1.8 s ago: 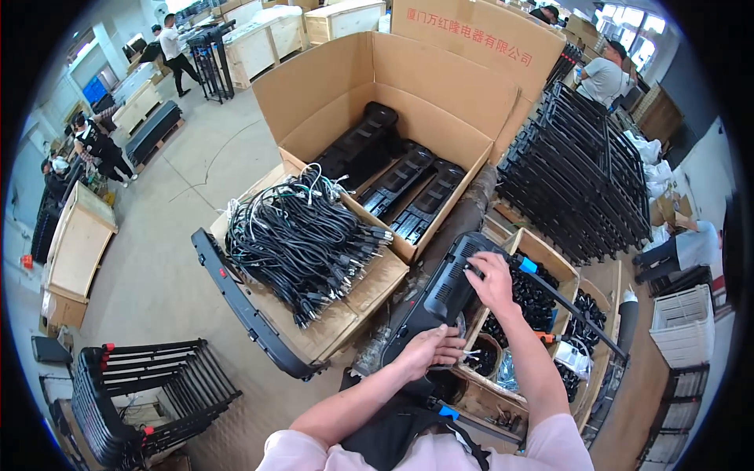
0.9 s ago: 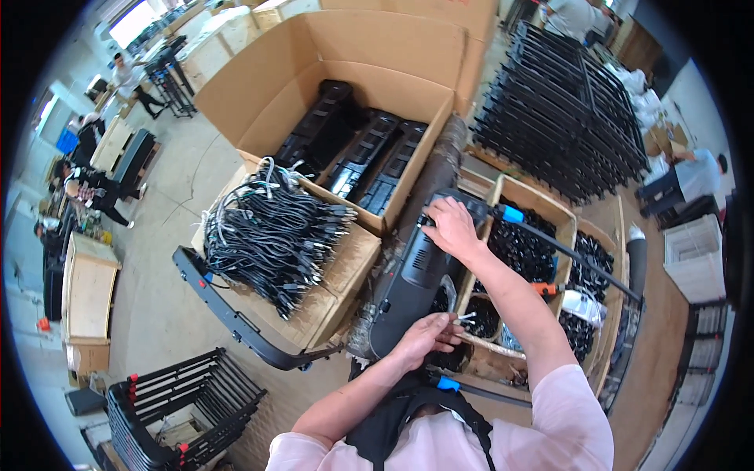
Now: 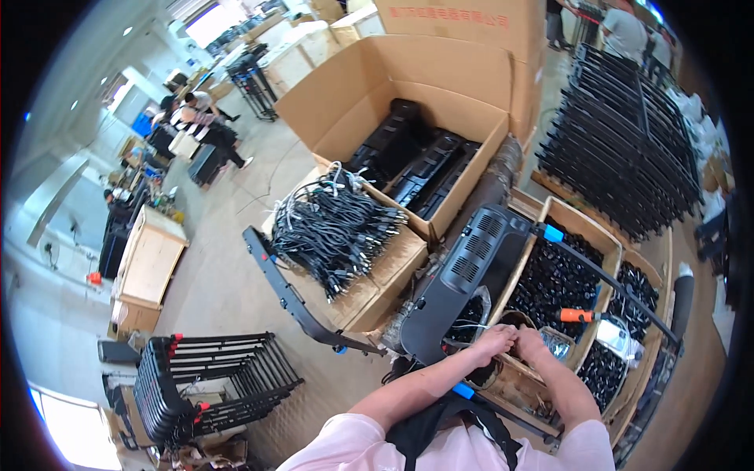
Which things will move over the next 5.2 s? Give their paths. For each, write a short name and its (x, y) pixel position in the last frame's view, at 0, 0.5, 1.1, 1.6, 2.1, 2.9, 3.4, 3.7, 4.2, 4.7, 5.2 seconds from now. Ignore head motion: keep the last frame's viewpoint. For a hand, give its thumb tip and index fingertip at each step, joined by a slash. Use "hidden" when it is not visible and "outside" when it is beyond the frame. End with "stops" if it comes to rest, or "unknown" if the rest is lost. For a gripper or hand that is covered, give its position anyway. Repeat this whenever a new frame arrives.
orange pneumatic screwdriver: (577, 316) (577, 316) (578, 315) (586, 316) (571, 304) (570, 290) (541, 272) (525, 264) (519, 258) (508, 220) (487, 207)
handful of small black screws: (516, 338) (513, 321) (527, 335) (518, 350) (507, 348) (506, 315) (506, 304) (496, 291) (492, 282) (500, 288) (490, 292)
left hand: (517, 331)/(522, 337) (519, 314)/(525, 323) (532, 321)/(538, 327) (519, 334)/(523, 341) (512, 334)/(519, 339) (514, 298)/(520, 303) (511, 284)/(518, 291) (495, 267)/(505, 273) (490, 260)/(501, 263) (495, 269)/(508, 271) (490, 274)/(498, 276)
right hand: (519, 344)/(520, 339) (524, 331)/(522, 328) (565, 322)/(567, 320) (570, 309)/(578, 309) (556, 303)/(569, 294) (569, 287)/(585, 273) (546, 275)/(564, 255) (530, 273)/(548, 253) (525, 271)/(543, 252) (514, 233)/(529, 216) (496, 219)/(507, 203)

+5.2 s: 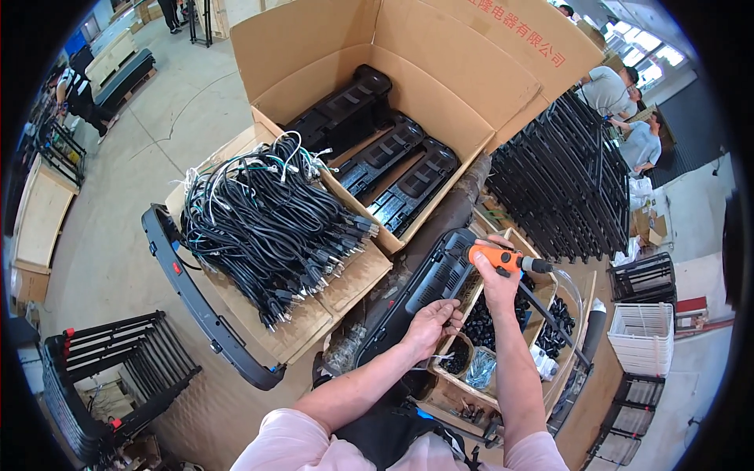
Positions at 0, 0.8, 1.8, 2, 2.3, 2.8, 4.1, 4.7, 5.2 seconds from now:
orange pneumatic screwdriver: (496, 258) (483, 238) (501, 298) (495, 289) (484, 272) (478, 257) (449, 351) (428, 340) (451, 378)
handful of small black screws: (448, 321) (441, 315) (434, 301) (441, 305) (440, 329) (419, 353) (397, 371) (387, 380) (384, 368)
left hand: (451, 304)/(457, 305) (442, 293)/(450, 297) (430, 279)/(440, 279) (438, 284)/(449, 283) (443, 308)/(453, 307) (424, 332)/(435, 332) (394, 352)/(410, 352) (389, 360)/(402, 359) (377, 345)/(394, 347)
right hand: (478, 255)/(491, 238) (461, 242)/(470, 226) (484, 297)/(497, 274) (477, 286)/(491, 265) (467, 271)/(481, 252) (455, 258)/(464, 244) (426, 351)/(443, 327) (405, 342)/(413, 325) (428, 379)/(444, 351)

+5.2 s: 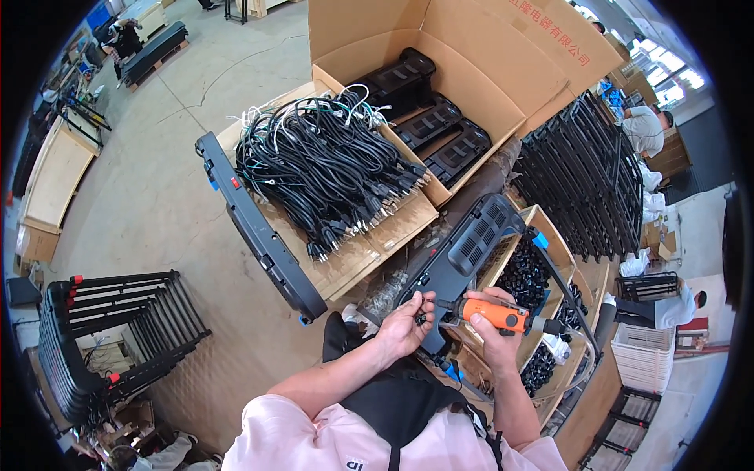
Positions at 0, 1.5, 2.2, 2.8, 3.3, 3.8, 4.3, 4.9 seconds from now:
black tubular frame with vented console: (459, 261) (459, 261) (459, 261) (442, 253) (441, 252) (434, 252) (445, 252) (455, 253)
orange pneumatic screwdriver: (495, 316) (456, 299) (545, 419) (461, 425) (462, 364) stops
handful of small black screws: (421, 318) (428, 333) (490, 320) hidden hidden hidden hidden hidden
left hand: (416, 293)/(432, 298) (432, 313)/(444, 314) (497, 301)/(506, 310) (464, 386)/(451, 374) (468, 375)/(441, 369) (470, 373)/(443, 370) (479, 375)/(464, 366) (449, 362)/(453, 367)
right hand: (474, 317)/(488, 290) (436, 303)/(445, 284) (533, 417)/(544, 408) (461, 421)/(457, 418) (456, 367)/(443, 363) (514, 372)/(508, 369) (545, 253)/(542, 262) (583, 264)/(581, 273)

